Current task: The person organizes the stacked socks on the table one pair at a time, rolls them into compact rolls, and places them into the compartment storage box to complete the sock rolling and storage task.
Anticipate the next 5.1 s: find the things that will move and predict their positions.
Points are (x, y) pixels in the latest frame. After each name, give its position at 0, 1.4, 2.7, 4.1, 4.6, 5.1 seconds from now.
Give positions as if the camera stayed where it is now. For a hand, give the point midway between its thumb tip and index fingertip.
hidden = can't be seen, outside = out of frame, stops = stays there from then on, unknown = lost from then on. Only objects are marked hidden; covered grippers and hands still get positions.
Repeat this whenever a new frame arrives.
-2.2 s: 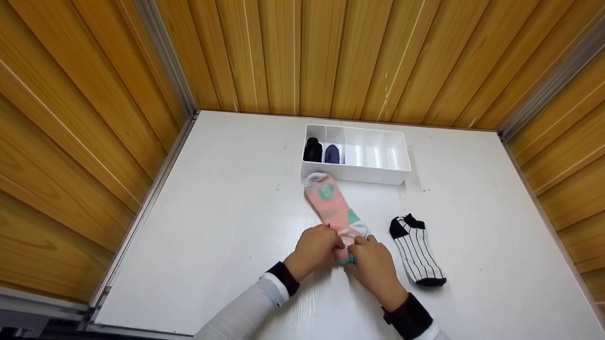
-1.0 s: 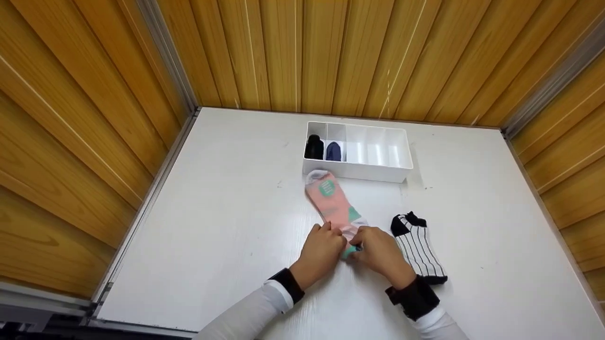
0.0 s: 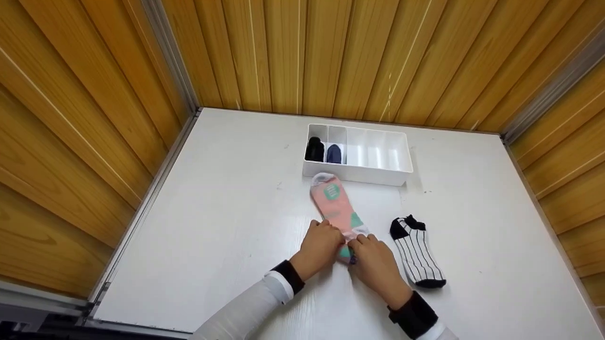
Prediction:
left hand: (343, 249) (349, 248) (350, 245) (348, 239) stops
right hand: (358, 257) (359, 258) (358, 249) (355, 247) stops

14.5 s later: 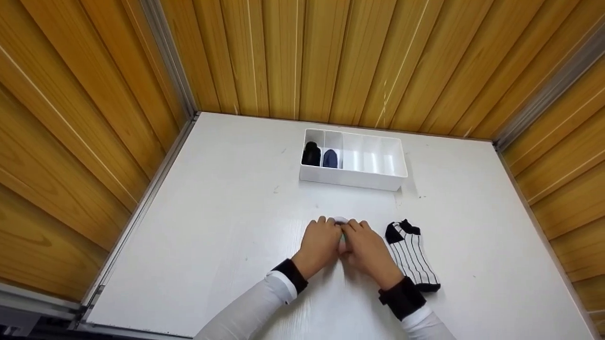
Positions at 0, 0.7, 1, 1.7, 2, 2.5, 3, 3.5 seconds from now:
pink and mint green pair of socks: (342, 237) (343, 238) (342, 241) (343, 243) (344, 243) (337, 238) (335, 234) (331, 230)
left hand: (343, 242) (343, 242) (344, 249) (343, 251) (340, 245) (339, 239) (339, 232) (329, 183)

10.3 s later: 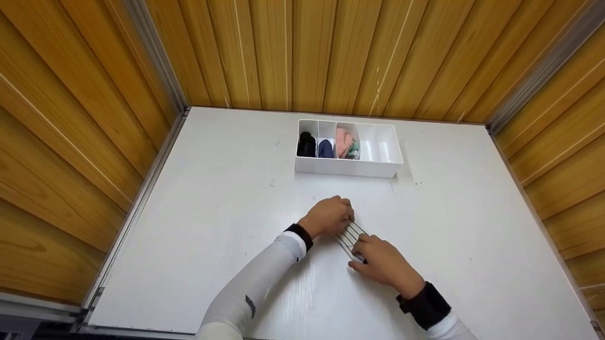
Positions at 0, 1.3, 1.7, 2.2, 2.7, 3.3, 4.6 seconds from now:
black and white striped pair of socks: (351, 236) (358, 229) (360, 231) (352, 222) (337, 218) stops
left hand: (355, 225) (351, 229) (365, 236) (352, 226) (337, 226) (342, 253) (331, 251)
right hand: (358, 264) (338, 263) (323, 263) (330, 270) (347, 269) (344, 255) (344, 257)

